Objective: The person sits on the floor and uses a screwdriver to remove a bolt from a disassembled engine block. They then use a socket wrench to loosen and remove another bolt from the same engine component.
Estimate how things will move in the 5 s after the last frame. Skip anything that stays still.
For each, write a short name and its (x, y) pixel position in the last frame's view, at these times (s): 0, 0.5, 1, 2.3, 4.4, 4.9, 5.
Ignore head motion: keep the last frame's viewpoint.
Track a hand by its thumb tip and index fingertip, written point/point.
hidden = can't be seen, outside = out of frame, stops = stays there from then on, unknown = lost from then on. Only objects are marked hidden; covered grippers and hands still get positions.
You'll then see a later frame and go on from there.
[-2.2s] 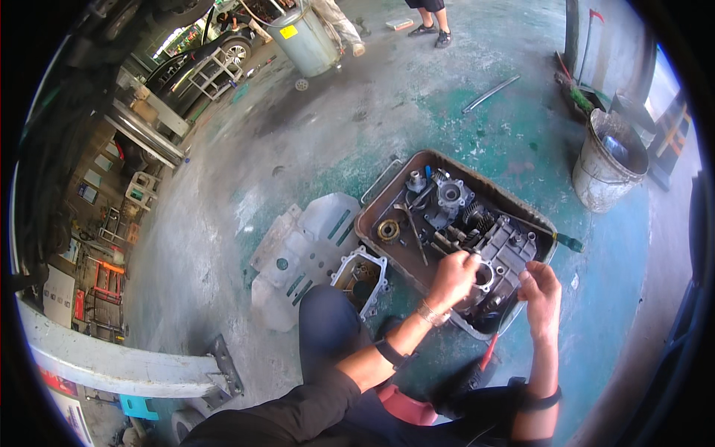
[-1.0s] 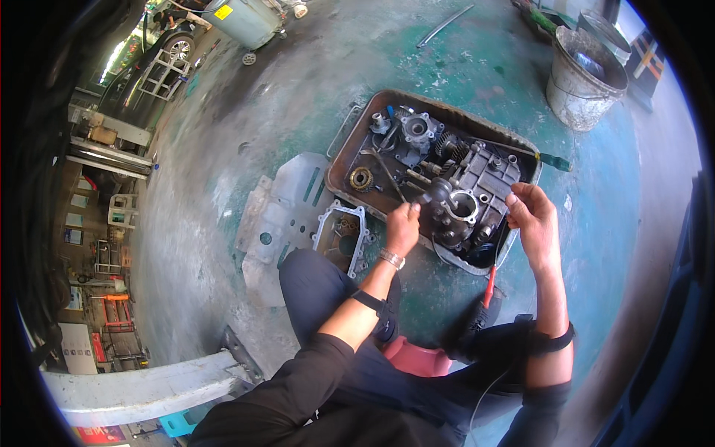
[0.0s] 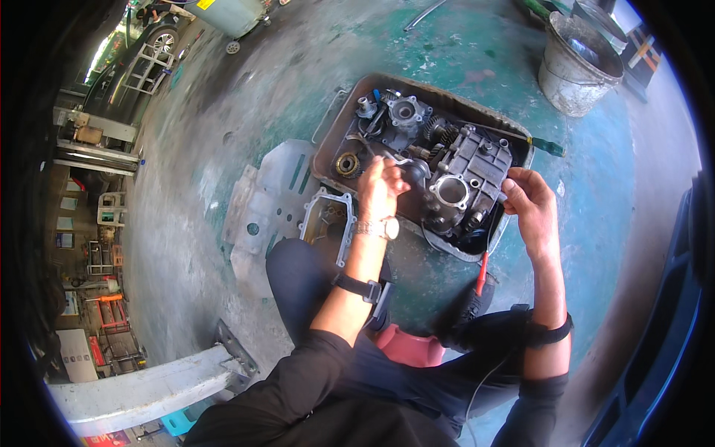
grey metal gearbox housing with shaft and gears: (466, 175) (466, 175) (466, 175) (471, 174) (453, 200) (452, 212) (452, 208)
left hand: (378, 155)/(392, 164) (401, 207)/(406, 215) (389, 206)/(398, 214) (411, 139)/(400, 143) (405, 186)/(407, 183) (408, 205)/(410, 192) (408, 201)/(409, 188)
right hand: (508, 182)/(509, 174) (523, 176)/(524, 167) (552, 195)/(551, 188) (527, 202)/(540, 195) (454, 268)/(470, 269) (445, 273)/(475, 265) (447, 271)/(475, 264)

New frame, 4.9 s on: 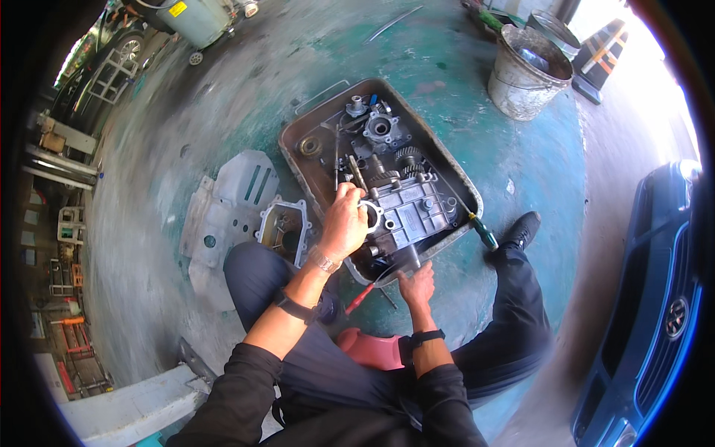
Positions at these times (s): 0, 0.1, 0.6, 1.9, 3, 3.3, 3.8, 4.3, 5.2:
left hand: (362, 206)/(363, 194) (361, 203)/(362, 191) (362, 196)/(362, 187) (354, 179)/(342, 172) (369, 203)/(337, 198) (367, 199)/(341, 192) (359, 194)/(343, 191) stops
right hand: (401, 272)/(430, 263) (403, 270)/(430, 263) (450, 241)/(464, 240) (426, 255)/(432, 264) (405, 263)/(427, 265) (405, 263)/(428, 266) (403, 263)/(426, 265) (410, 265)/(430, 272) (422, 268)/(410, 274)

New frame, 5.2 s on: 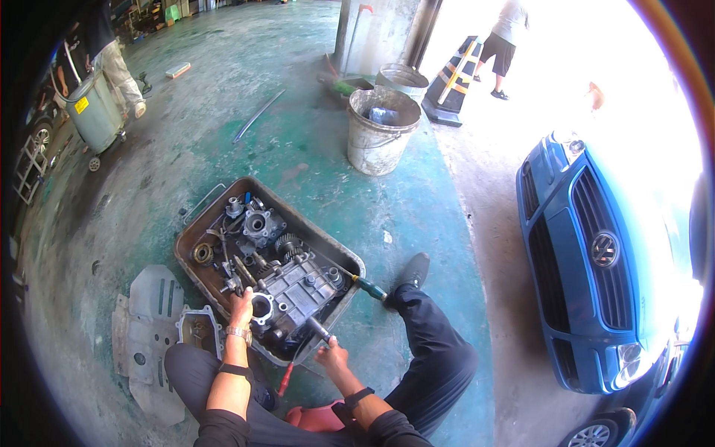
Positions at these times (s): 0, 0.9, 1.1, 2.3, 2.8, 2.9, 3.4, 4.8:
left hand: (252, 288)/(238, 288) (250, 293)/(247, 299) (253, 296)/(246, 301) (255, 291)/(244, 293) (249, 282)/(244, 287) (249, 281)/(244, 285) (249, 281)/(251, 284) (262, 286)/(252, 284)
right hand: (332, 336)/(324, 345) (341, 329)/(333, 338) (341, 328)/(334, 336) (340, 318)/(342, 330) (328, 317)/(337, 337) (326, 319)/(336, 338) (322, 331)/(338, 339) (320, 354)/(328, 351)

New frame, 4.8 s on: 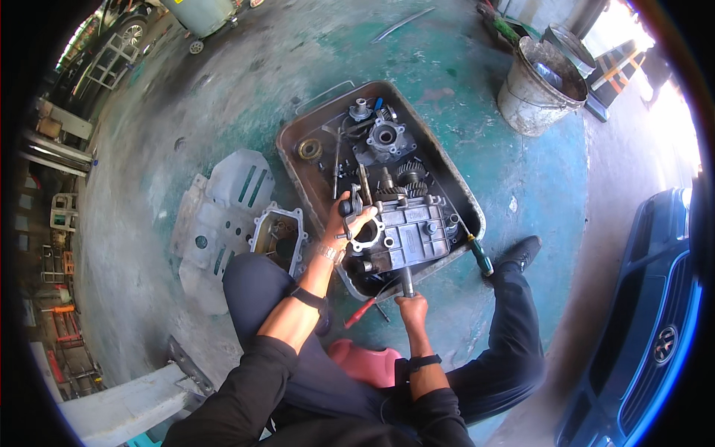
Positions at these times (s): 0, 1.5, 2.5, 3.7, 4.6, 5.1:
left hand: (375, 210)/(364, 204) (368, 194)/(358, 192) (370, 175)/(363, 174) (385, 288)/(401, 300) (384, 296)/(404, 310) (386, 290)/(408, 298)
right hand: (398, 298)/(407, 297) (387, 296)/(400, 296) (374, 288)/(381, 291) (441, 237)/(443, 241) (416, 185)/(424, 189) (409, 184)/(423, 193)

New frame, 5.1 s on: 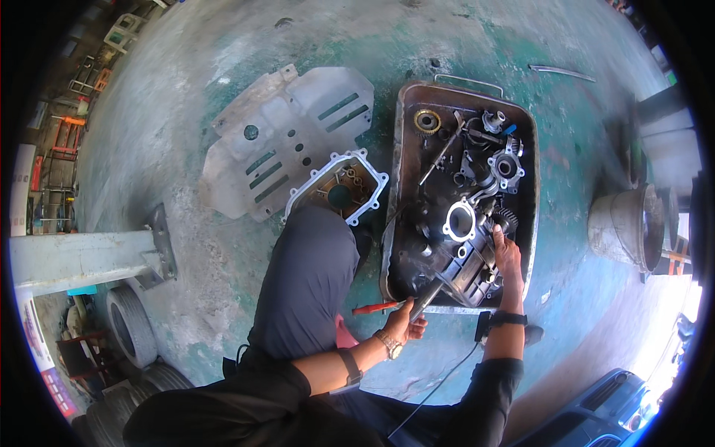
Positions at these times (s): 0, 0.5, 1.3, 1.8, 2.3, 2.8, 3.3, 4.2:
grey metal gearbox housing with shaft and gears: (459, 251) (457, 253) (456, 255) (457, 257) (457, 270) (450, 263) (434, 256) (434, 254)
left hand: (409, 298)/(422, 317) (411, 300)/(420, 320) (405, 295)/(413, 312) (393, 280)/(397, 298) (388, 258)/(390, 270) (376, 251)/(382, 261) (376, 218)/(378, 227) (385, 220)/(384, 226)
right hand: (498, 227)/(497, 239) (495, 228)/(495, 245) (493, 229)/(493, 247) (494, 237)/(493, 256) (499, 264)/(494, 279) (485, 264)/(485, 275) (453, 282)/(463, 288) (455, 289)/(465, 293)

